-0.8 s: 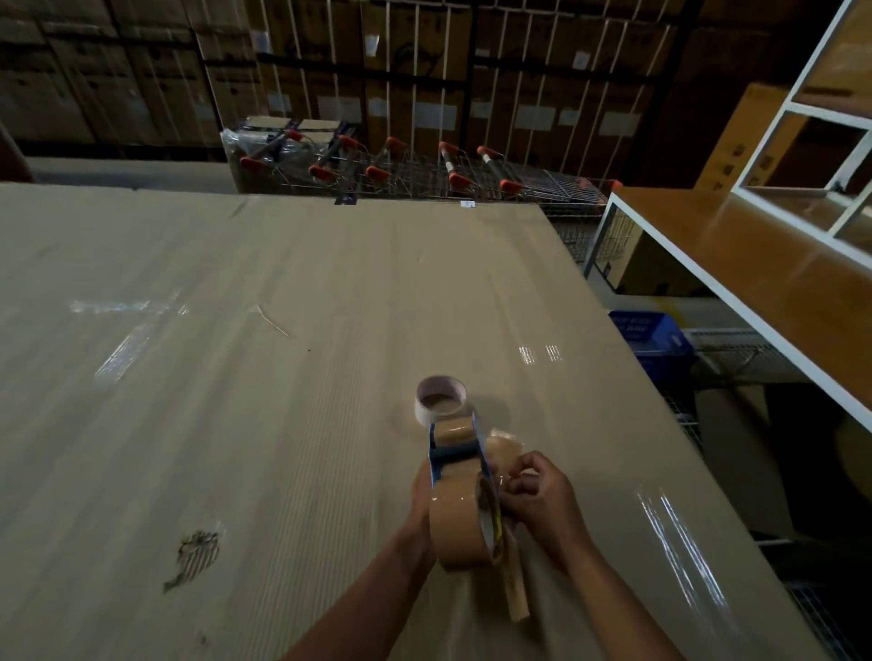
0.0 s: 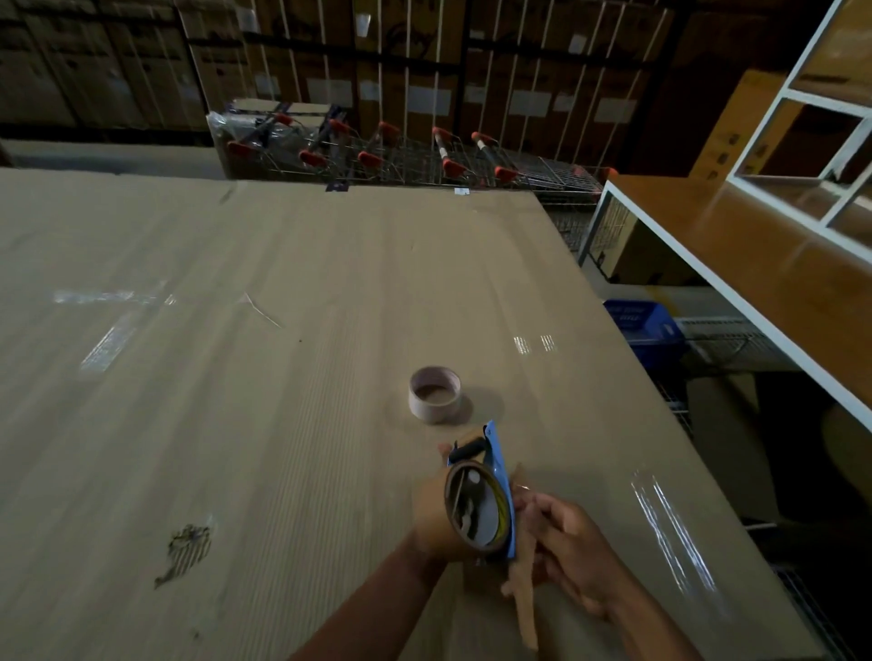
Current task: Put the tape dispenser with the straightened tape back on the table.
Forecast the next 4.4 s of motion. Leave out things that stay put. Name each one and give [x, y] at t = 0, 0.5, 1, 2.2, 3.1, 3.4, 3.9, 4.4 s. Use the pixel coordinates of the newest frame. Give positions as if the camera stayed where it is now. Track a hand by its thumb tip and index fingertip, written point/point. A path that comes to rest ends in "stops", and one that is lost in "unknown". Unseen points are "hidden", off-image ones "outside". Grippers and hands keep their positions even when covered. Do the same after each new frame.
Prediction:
strip of brown tape: [523, 564] [526, 536] [525, 562] [648, 418] hidden hidden hidden hidden
right hand: [516, 505]/[501, 512] [507, 559]/[514, 489] [527, 540]/[525, 543] [660, 456]/[660, 447] [737, 454]/[730, 425] [693, 432]/[702, 419] [496, 488]/[491, 477] [466, 452]/[477, 429]

